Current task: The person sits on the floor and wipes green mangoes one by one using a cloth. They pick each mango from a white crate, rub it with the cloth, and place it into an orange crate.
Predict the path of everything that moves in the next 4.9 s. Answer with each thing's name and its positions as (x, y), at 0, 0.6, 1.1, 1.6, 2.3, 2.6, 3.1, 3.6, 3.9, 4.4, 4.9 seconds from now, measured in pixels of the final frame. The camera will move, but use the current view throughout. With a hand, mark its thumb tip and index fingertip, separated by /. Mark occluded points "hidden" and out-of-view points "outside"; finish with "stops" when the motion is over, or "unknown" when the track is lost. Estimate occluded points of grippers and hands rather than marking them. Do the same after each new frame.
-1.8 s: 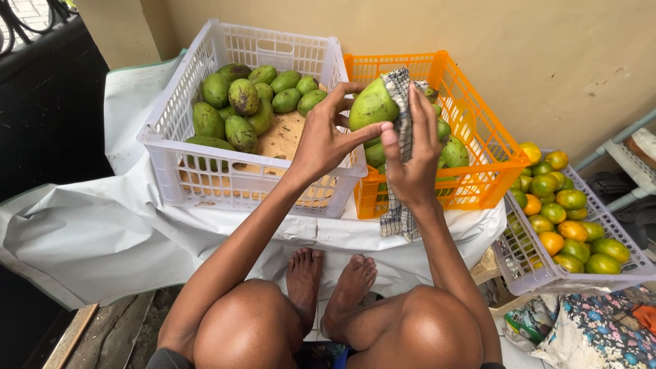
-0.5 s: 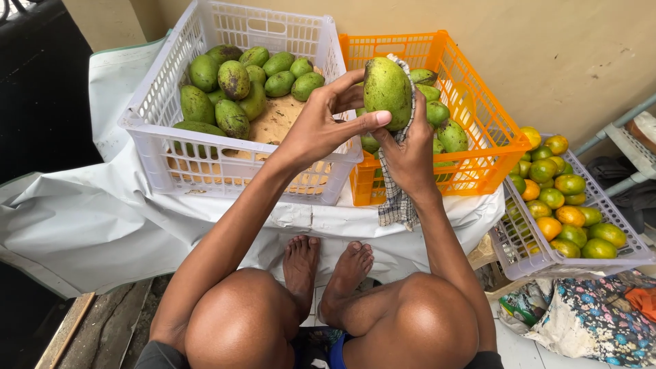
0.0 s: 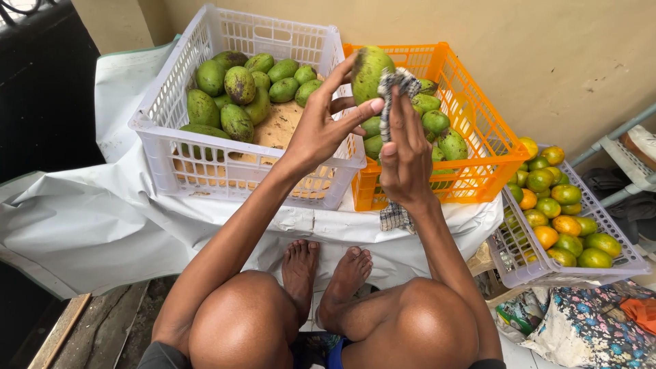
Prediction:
green mango with dark streak: (372, 75) (375, 73) (373, 86) (377, 106) (371, 97) (385, 117) (393, 123) (370, 106) (386, 119) (393, 132) (376, 106)
checkered cloth: (393, 128) (389, 115) (390, 147) (397, 140) (393, 136) (392, 185) (396, 194) (386, 171) (385, 193) (393, 199) (383, 178)
left hand: (379, 104)/(362, 50) (370, 99)/(366, 62) (382, 105)/(365, 68) (386, 126)/(377, 84) (386, 119)/(368, 63) (396, 136)/(390, 91) (396, 144)/(400, 94) (386, 111)/(364, 101) (397, 146)/(392, 87) (396, 158)/(403, 95) (392, 115)/(367, 96)
right hand: (390, 148)/(394, 91) (384, 157)/(388, 92) (389, 136)/(401, 83) (402, 121)/(416, 77) (355, 128)/(407, 86) (358, 135)/(389, 90) (368, 147)/(384, 103) (364, 125)/(400, 93) (359, 129)/(395, 100) (368, 170)/(379, 116) (365, 122)/(404, 91)

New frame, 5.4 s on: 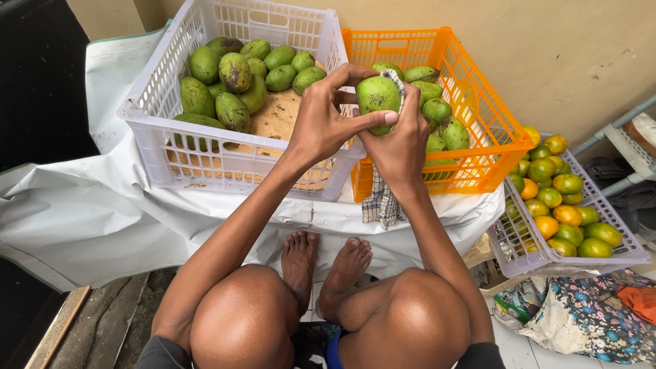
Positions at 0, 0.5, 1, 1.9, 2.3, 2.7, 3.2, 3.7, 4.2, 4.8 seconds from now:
green mango with dark streak: (378, 103) (385, 101) (386, 103) (389, 88) (373, 76) (397, 86) (372, 77) (390, 78) (385, 85) (368, 66)
checkered cloth: (381, 179) (386, 183) (382, 188) (384, 170) (383, 161) (383, 166) (391, 118) (386, 153) (385, 156) (390, 122)
left hand: (395, 117)/(379, 77) (393, 119)/(393, 72) (392, 119)/(386, 75) (384, 102)/(377, 68) (385, 88)/(369, 72) (390, 110)/(383, 69) (388, 99)/(358, 82) (384, 97)/(377, 64) (392, 108)/(394, 72) (388, 92)/(377, 46)
right hand: (356, 113)/(397, 86) (355, 128)/(367, 105) (361, 130)/(377, 90) (374, 110)/(394, 74) (376, 105)/(406, 65) (373, 103)/(423, 61) (373, 111)/(403, 73) (376, 105)/(427, 66) (364, 111)/(419, 69) (384, 114)/(398, 80)

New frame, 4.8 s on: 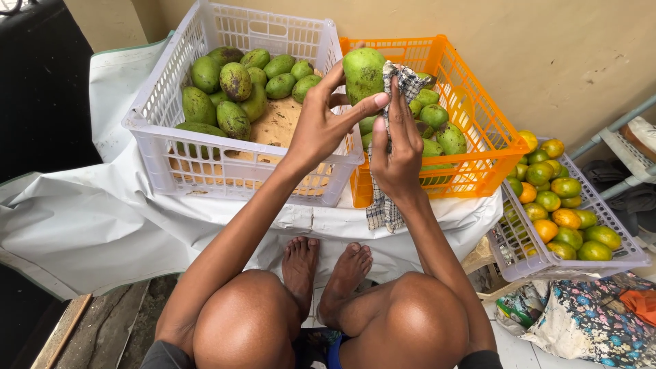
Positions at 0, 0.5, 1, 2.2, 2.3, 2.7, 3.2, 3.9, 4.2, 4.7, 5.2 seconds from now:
green mango with dark streak: (365, 75) (387, 99) (366, 109) (383, 97) (380, 99) (378, 107) (386, 103) (381, 89) (362, 74) (366, 100) (376, 118)
checkered cloth: (387, 128) (384, 171) (393, 113) (385, 167) (382, 171) (384, 179) (383, 170) (382, 162) (380, 138) (380, 137) (379, 161)
left hand: (385, 99)/(374, 55) (399, 125)/(385, 71) (388, 121)/(361, 106) (393, 118)/(383, 71) (393, 120)/(390, 76) (392, 120)/(363, 96) (394, 130)/(384, 88) (388, 119)/(381, 76) (378, 100)/(351, 55) (382, 116)/(356, 66) (389, 137)/(376, 81)
right hand: (382, 121)/(395, 88) (442, 103)/(396, 75) (363, 139)/(370, 84) (416, 115)/(405, 85) (408, 120)/(405, 83) (426, 101)/(410, 130) (424, 111)/(421, 72) (401, 142)/(414, 76) (378, 153)/(388, 79) (388, 148)/(376, 80) (408, 124)/(385, 74)

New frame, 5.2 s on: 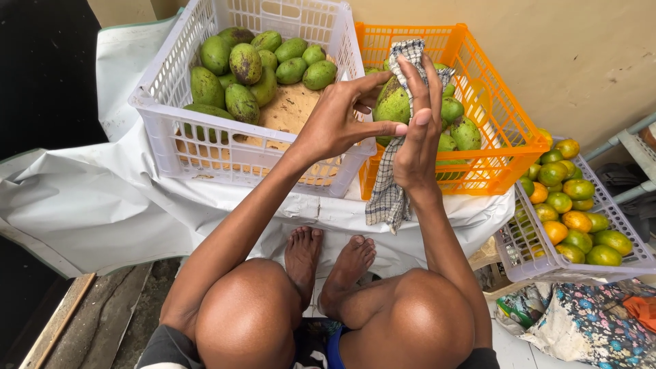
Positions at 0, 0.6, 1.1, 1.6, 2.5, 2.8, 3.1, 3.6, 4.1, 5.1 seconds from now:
green mango with dark streak: (392, 109) (402, 101) (419, 116) (418, 92) (443, 103) (458, 137) (454, 144) (452, 144) (435, 136) (435, 136)
checkered cloth: (393, 154) (391, 167) (396, 173) (387, 177) (469, 154) (463, 161) (466, 164) (532, 155) (501, 162) (500, 166)
left hand: (404, 129)/(393, 68) (398, 133)/(392, 74) (408, 149)/(419, 92) (414, 128)/(410, 61) (442, 132)/(446, 82) (435, 130)/(450, 132) (436, 146)/(457, 128) (436, 160)/(448, 127) (396, 113)/(402, 91) (206, 102)/(204, 112)
right hand: (427, 115)/(404, 62) (438, 111)/(420, 63) (472, 77)/(436, 53) (469, 77)/(416, 61) (570, 155)/(580, 131) (561, 175)/(576, 149) (577, 170)/(534, 151) outside/(637, 95) (490, 88)/(509, 117) (487, 90)/(508, 97)

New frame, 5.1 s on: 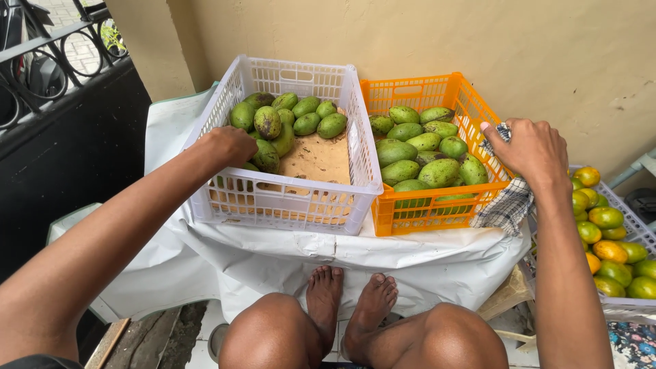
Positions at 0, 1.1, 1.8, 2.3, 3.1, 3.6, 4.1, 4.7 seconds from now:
long green mango with dark patch: (238, 172) (386, 128) (383, 147) (391, 140) (384, 113) (399, 138) (380, 143) (379, 123)
checkered cloth: (509, 195) (424, 185) (401, 175) (406, 177) (393, 170) (412, 165) (396, 156) (398, 169)
left hand: (237, 153)/(235, 162) (393, 146)/(390, 114) (415, 162)/(402, 118) (392, 154)/(388, 120) (386, 137)/(381, 101) (405, 154)/(401, 112) (403, 155)/(386, 109) (383, 128)/(370, 97)
right hand: (485, 127)/(508, 131) (485, 149)/(450, 121) (421, 114)/(418, 79) (442, 118)/(450, 112) (400, 174)/(403, 120) (436, 154)/(439, 112) (401, 170)/(408, 113) (387, 157)/(410, 127)

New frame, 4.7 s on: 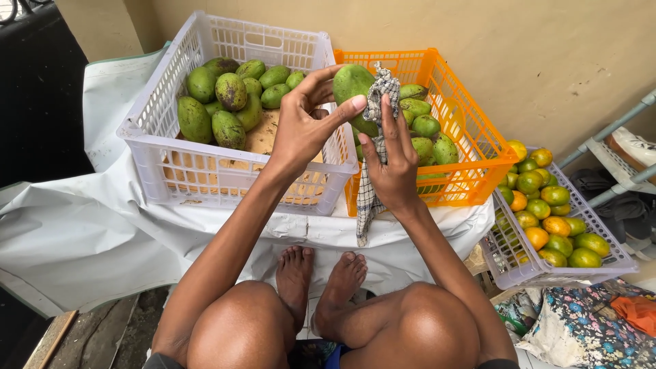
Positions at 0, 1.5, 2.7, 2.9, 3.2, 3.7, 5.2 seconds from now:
long green mango with dark patch: (356, 96) (355, 94) (361, 113) (348, 124) (375, 128) (374, 124) (366, 120)
checkered cloth: (373, 149) (369, 130) (371, 157) (363, 123) (371, 171) (379, 149) (370, 118)
left hand: (359, 103)/(345, 67) (364, 122)/(347, 72) (374, 136)/(358, 87) (368, 136)/(349, 90) (386, 153)/(371, 102) (380, 151)/(367, 94) (376, 141)/(364, 104)
right hand: (361, 135)/(387, 104) (357, 157)/(369, 99) (398, 137)/(398, 82) (347, 167)/(346, 104) (404, 140)/(404, 87) (393, 149)/(400, 92) (367, 147)/(369, 96)

